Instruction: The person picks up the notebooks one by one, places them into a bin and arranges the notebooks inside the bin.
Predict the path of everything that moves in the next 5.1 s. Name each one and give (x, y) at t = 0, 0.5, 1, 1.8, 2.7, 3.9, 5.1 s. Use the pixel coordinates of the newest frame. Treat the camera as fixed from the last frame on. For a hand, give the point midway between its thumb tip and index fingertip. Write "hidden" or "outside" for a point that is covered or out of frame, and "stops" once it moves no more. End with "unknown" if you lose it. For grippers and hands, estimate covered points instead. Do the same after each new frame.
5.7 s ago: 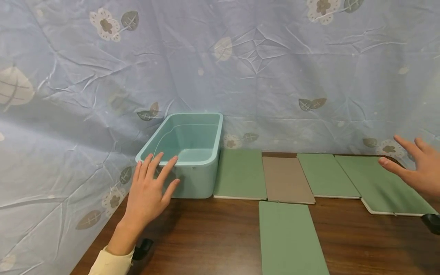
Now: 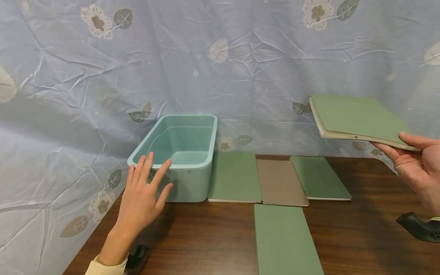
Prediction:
large green notebook: (357, 118) (322, 118) (276, 118) (237, 123) (218, 134) (189, 131) (187, 153)
right hand: (392, 129) (347, 128) (303, 127) (260, 130) (235, 139) (203, 133) (196, 142)

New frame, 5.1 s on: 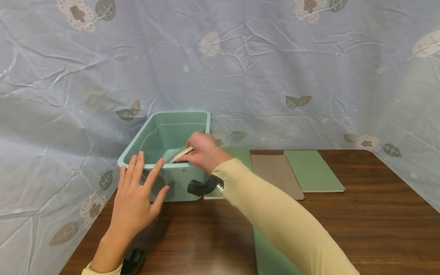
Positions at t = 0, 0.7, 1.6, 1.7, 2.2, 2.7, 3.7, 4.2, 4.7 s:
left hand: (160, 171) (160, 173) (160, 171) (161, 170) (161, 171) (163, 171) (169, 168) (170, 169) (176, 166)

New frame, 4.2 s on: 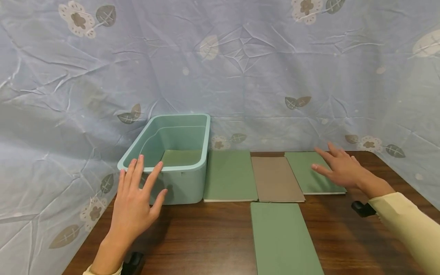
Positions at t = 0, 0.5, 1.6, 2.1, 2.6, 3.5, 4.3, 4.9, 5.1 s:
small green notebook: (311, 173) (311, 173) (311, 173) (314, 160) (314, 160) (314, 155) (311, 126) (301, 105) (298, 103)
right hand: (303, 158) (294, 165) (301, 167) (317, 161) (320, 165) (323, 159) (321, 131) (311, 111) (308, 109)

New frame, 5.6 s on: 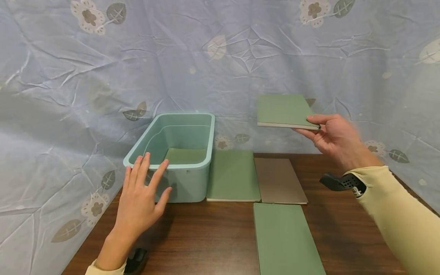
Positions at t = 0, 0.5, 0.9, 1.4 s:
small green notebook: (286, 111) (251, 110) (222, 114) (206, 120)
right hand: (297, 115) (261, 113) (236, 117) (216, 124)

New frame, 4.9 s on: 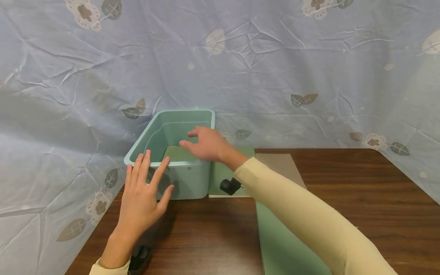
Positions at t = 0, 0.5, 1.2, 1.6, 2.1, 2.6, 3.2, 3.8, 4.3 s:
right hand: (179, 140) (186, 144) (209, 147) (236, 159) (268, 166) (282, 162) (299, 160) (299, 164) (286, 175)

